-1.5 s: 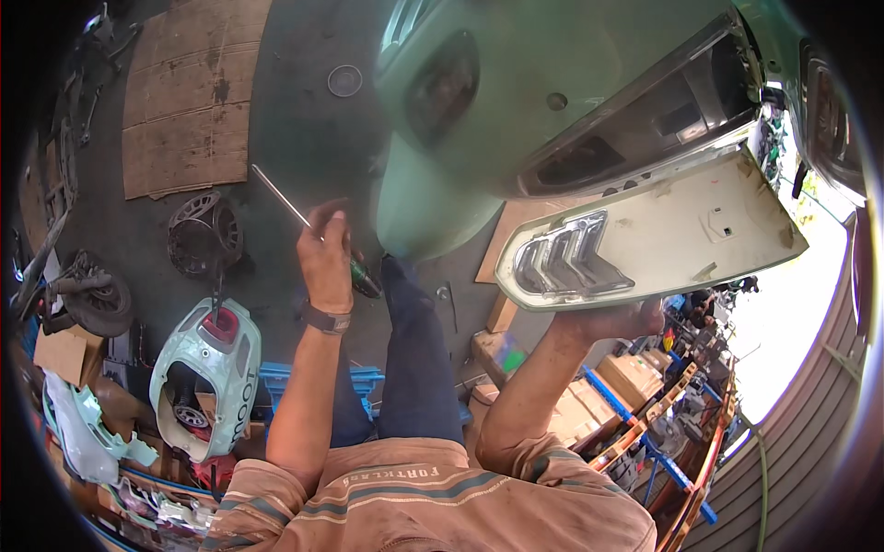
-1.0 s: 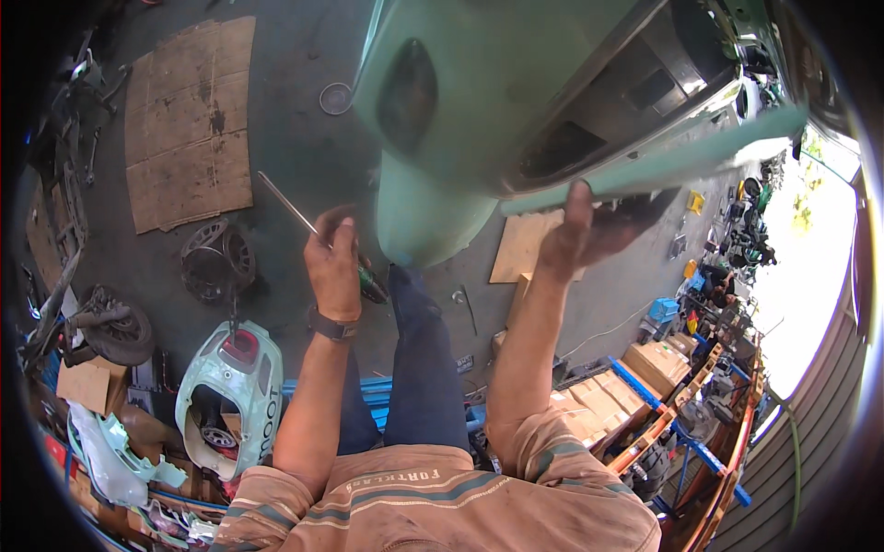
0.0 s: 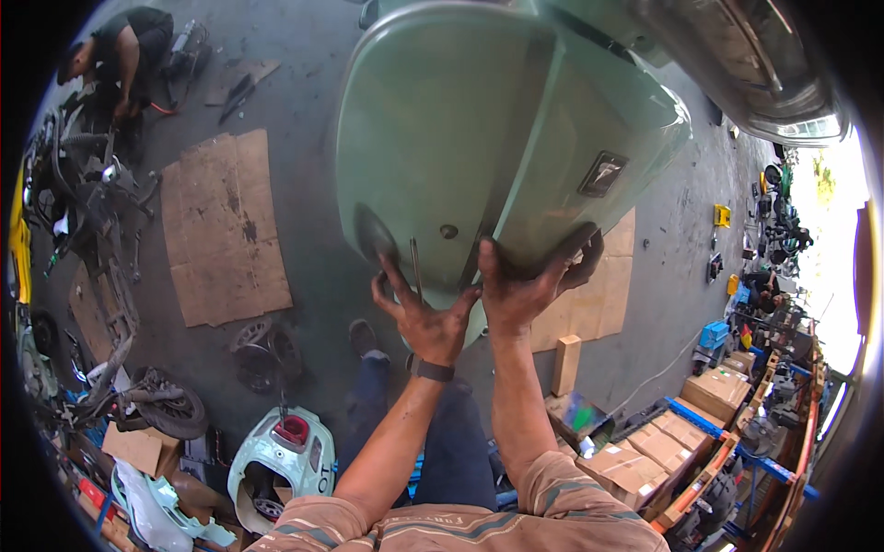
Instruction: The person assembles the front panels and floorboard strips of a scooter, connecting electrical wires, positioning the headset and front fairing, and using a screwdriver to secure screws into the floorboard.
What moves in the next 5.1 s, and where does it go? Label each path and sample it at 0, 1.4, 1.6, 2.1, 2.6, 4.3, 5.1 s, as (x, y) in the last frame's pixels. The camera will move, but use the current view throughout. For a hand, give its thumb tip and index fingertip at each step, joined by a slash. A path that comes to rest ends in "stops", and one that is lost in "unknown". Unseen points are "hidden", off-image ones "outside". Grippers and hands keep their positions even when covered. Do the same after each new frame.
mint green front cover panel with chrome vent: (587, 159) (574, 158) (587, 163) (592, 160) (562, 190) (491, 179) hidden
green and black handled screwdriver: (418, 283) (421, 284) (432, 284) (443, 281) hidden (577, 342) (622, 240)
left hand: (483, 290)/(378, 257) (488, 272)/(385, 253) (495, 280)/(392, 256) (496, 282)/(393, 253) (502, 289)/(404, 259) (597, 306)/(591, 308) (534, 228)/(528, 226)
right hand: (484, 242)/(590, 224) (613, 175)/(632, 165) (627, 163)/(636, 141) (623, 162)/(664, 125) (603, 123)/(629, 76) (582, 375)/(571, 348) (625, 250)/(623, 251)

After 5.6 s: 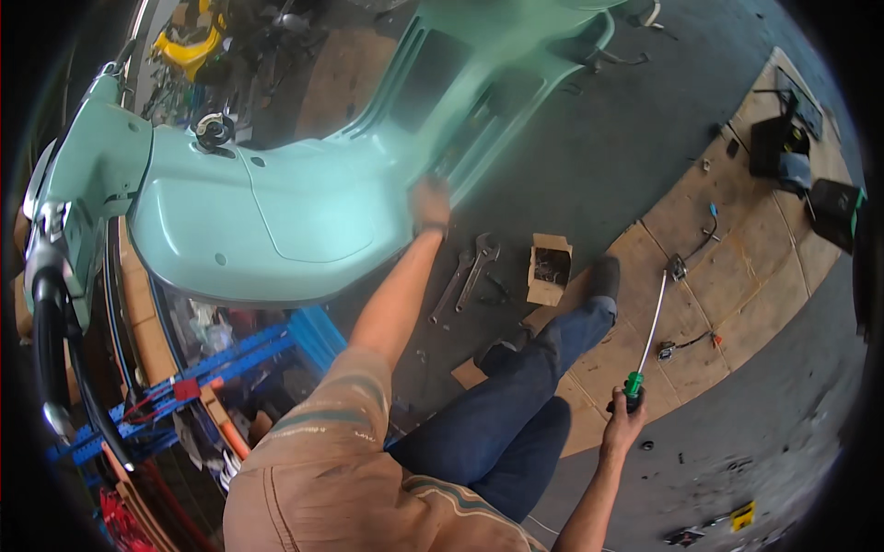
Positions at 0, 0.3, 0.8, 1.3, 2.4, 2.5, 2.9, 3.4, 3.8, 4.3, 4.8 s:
green and black handled screwdriver: (638, 373) (711, 356) (728, 293) (770, 183) (742, 111) (737, 102) (604, 59) (510, 40) (387, 76) (151, 130) (153, 132)
small metal screw: hidden hidden hidden hidden hidden hidden hidden (342, 144) (236, 171) (135, 215) hidden
left hand: (451, 182)/(441, 183) (461, 169)/(452, 171) (459, 177)/(450, 175) (467, 192)/(464, 188) (460, 175)/(455, 178) (457, 176)/(454, 176) (435, 141)/(442, 137) (334, 155)/(347, 138) (212, 217)/(213, 189) (150, 238)/(149, 207) (136, 225)/(141, 189)
right hand: (620, 390)/(627, 386) (696, 374)/(697, 374) (728, 317)/(728, 319) (775, 200)/(781, 212) (755, 127)/(763, 135) (749, 118)/(757, 123) (631, 52)/(624, 47) (533, 14)/(525, 17) (427, 41)/(394, 17) (169, 134)/(155, 103) (165, 72)/(155, 54)

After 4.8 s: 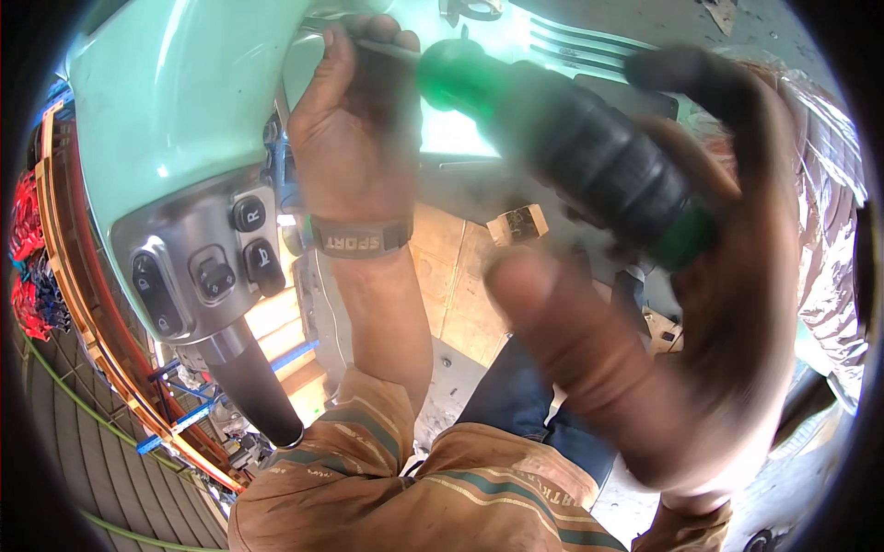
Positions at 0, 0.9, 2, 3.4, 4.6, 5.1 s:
green and black handled screwdriver: (477, 86) (478, 83) (464, 102) (462, 69) hidden hidden
mint green scooter handlebar headset: (173, 83) (173, 83) (173, 83) (173, 83) outside outside
left hand: (307, 51)/(354, 20) (327, 41)/(378, 12) (304, 37)/(342, 15) (348, 64)/(295, 59) (341, 259)/(303, 246) (402, 278)/(379, 279)
right hand: (589, 199)/(632, 100) (606, 196)/(655, 118) (551, 158)/(593, 95) (476, 148)/(546, 119) unknown

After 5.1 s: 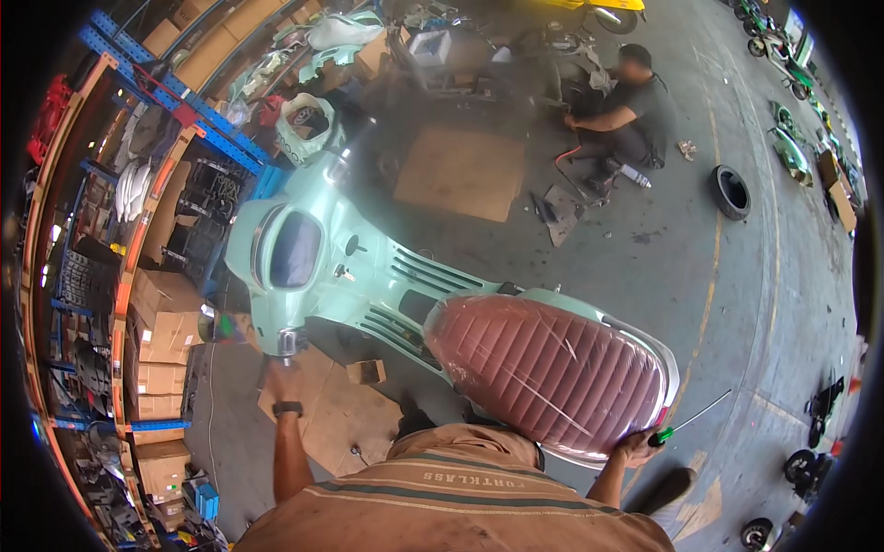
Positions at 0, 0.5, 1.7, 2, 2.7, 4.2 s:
green and black handled screwdriver: (671, 431) (675, 441) (686, 435) (687, 434) (694, 437) (496, 502)
mint green scooter handlebar headset: (287, 248) (281, 254) (291, 261) (290, 262) (279, 249) (259, 263)
left hand: (294, 365)/(285, 363) (272, 368)/(262, 367) (257, 373)/(246, 378) (260, 376)/(250, 380) (265, 363)/(247, 357) (383, 321)/(385, 318)
right hand: (660, 425)/(662, 445) (665, 438)/(665, 454) (670, 426)/(673, 438) (669, 422)/(671, 433) (680, 433)/(679, 450) (485, 511)/(503, 505)

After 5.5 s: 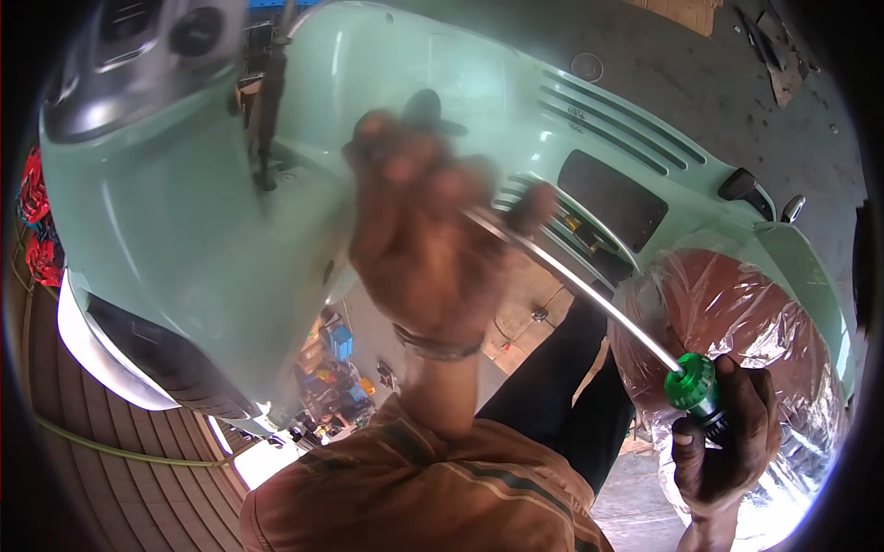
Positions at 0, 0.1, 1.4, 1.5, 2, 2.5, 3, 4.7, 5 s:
green and black handled screwdriver: (677, 370) (687, 365) (469, 214) (429, 195) (360, 219) (354, 208) (335, 220) (352, 231) (353, 236)
small metal screw: hidden (392, 115) (220, 184) (225, 181) (198, 169) (202, 183) (170, 183) (194, 187) (197, 191)
left hand: (372, 167)/(369, 136) (349, 112)/(358, 78) (253, 203)/(235, 161) (257, 208)/(247, 154) (281, 224)/(263, 181) (300, 220)/(278, 180) (292, 225)/(271, 187) stops
right hand: (675, 435)/(731, 355) (672, 452)/(736, 346) (581, 365)/(588, 182) (547, 330)/(526, 145) (289, 219)/(460, 175) (379, 297)/(553, 217) (353, 327)/(463, 86) (315, 311)/(490, 298) (358, 343)/(484, 264)

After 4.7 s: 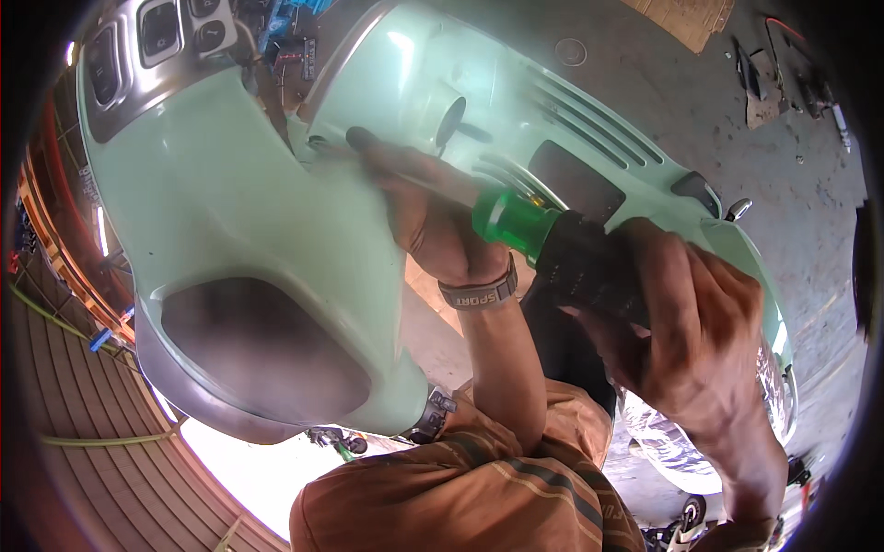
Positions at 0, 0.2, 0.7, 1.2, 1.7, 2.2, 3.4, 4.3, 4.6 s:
green and black handled screwdriver: (504, 218) (502, 222) (511, 215) (764, 349) (565, 380) (553, 337) (541, 260) (535, 199) (542, 198)
left hand: (366, 194)/(355, 139) (368, 190)/(356, 145) (489, 189)/(489, 122) (547, 188)/(547, 179) (512, 182)/(505, 174) (526, 158)/(522, 158) (505, 196)/(512, 193) (502, 152)/(468, 128) (502, 149)/(483, 133)
right hand: (577, 289)/(613, 278) (563, 306)/(619, 261) (554, 266)/(611, 246) (753, 393)/(752, 366) (561, 408)/(578, 391) (542, 356)/(558, 349) (538, 275)/(551, 269) (540, 219)/(553, 206) (546, 216)/(558, 203)

